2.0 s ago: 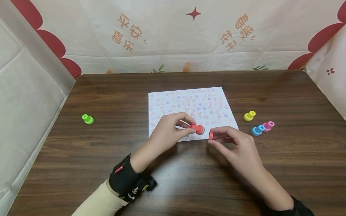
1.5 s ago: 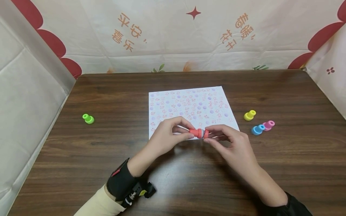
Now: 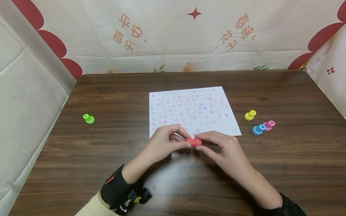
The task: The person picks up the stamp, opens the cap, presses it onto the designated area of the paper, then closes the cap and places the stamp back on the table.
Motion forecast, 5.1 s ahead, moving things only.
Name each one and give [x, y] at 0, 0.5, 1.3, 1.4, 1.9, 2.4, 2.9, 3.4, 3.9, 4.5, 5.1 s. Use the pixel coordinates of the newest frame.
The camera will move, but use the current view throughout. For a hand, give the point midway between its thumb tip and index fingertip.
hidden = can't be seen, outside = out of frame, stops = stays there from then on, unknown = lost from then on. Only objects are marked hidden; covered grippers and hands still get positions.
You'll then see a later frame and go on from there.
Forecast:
red stamp: [194, 142] [194, 144] [208, 132] [212, 129] [237, 114] [269, 104] [291, 98] [297, 100] [295, 107] [287, 115] [281, 118]
red stamp cap: [200, 142] [201, 144] [215, 133] [219, 130] [242, 119] [267, 107] [285, 102] [292, 104] [289, 110] [282, 116] [277, 120]
left hand: [196, 142] [197, 144] [186, 137] [183, 135] [155, 120] [130, 111] [111, 108] [99, 108] [97, 110] [100, 115] [96, 119]
right hand: [201, 143] [197, 145] [213, 134] [216, 130] [241, 117] [272, 104] [295, 96] [303, 98] [300, 105] [292, 114] [287, 119]

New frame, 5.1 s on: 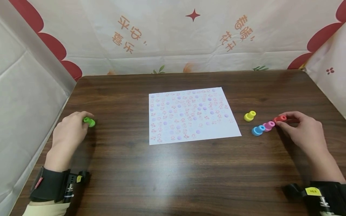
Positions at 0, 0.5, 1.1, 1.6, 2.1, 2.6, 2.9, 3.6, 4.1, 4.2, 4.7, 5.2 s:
green stamp: [89, 122] [91, 123] [97, 119] [110, 117] [123, 120] [141, 125] [152, 129] [170, 132] [178, 138] [180, 140] [170, 138] [181, 130]
green stamp cap: [92, 124] [95, 125] [102, 120] [116, 117] [130, 120] [147, 125] [158, 129] [176, 132] [184, 138] [187, 140] [202, 134] [216, 135]
left hand: [96, 121] [94, 121] [101, 118] [115, 117] [128, 120] [144, 128] [155, 131] [173, 134] [180, 139] [182, 140] [173, 138] [184, 130]
right hand: [287, 120] [287, 120] [296, 110] [285, 106] [265, 111] [243, 123] [233, 123] [208, 133] [191, 140] [189, 141] [204, 136] [219, 138]

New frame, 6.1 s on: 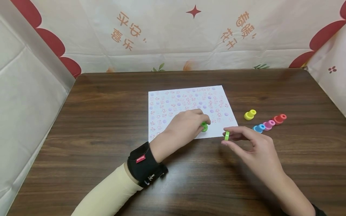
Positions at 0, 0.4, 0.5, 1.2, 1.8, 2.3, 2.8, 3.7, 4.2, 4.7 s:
green stamp: [204, 127] [207, 125] [207, 126] [208, 128] [207, 128] [207, 128] [205, 120] [197, 135] [198, 139] [198, 140]
green stamp cap: [227, 136] [228, 136] [228, 136] [227, 136] [228, 137] [229, 137] [229, 135] [208, 137] [206, 139] [205, 140]
left hand: [212, 126] [215, 124] [213, 124] [213, 125] [213, 126] [213, 126] [213, 123] [201, 136] [203, 139] [203, 141]
right hand: [229, 138] [231, 138] [231, 138] [230, 138] [231, 139] [232, 139] [231, 137] [212, 140] [209, 141] [207, 142]

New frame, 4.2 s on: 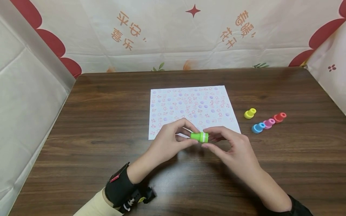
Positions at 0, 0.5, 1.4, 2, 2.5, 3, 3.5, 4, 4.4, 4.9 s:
green stamp: [198, 137] [198, 139] [198, 140] [205, 134] [217, 126] [240, 116] [270, 114] [285, 118] [288, 123] [279, 131]
green stamp cap: [207, 137] [205, 139] [205, 141] [212, 136] [224, 128] [245, 120] [264, 116] [279, 120] [280, 124] [273, 132]
left hand: [203, 138] [203, 140] [203, 141] [194, 133] [180, 122] [168, 119] [160, 114] [157, 115] [157, 116] unknown
right hand: [209, 139] [208, 141] [205, 140] [210, 136] [221, 128] [243, 117] [273, 112] [289, 119] [293, 123] [286, 131]

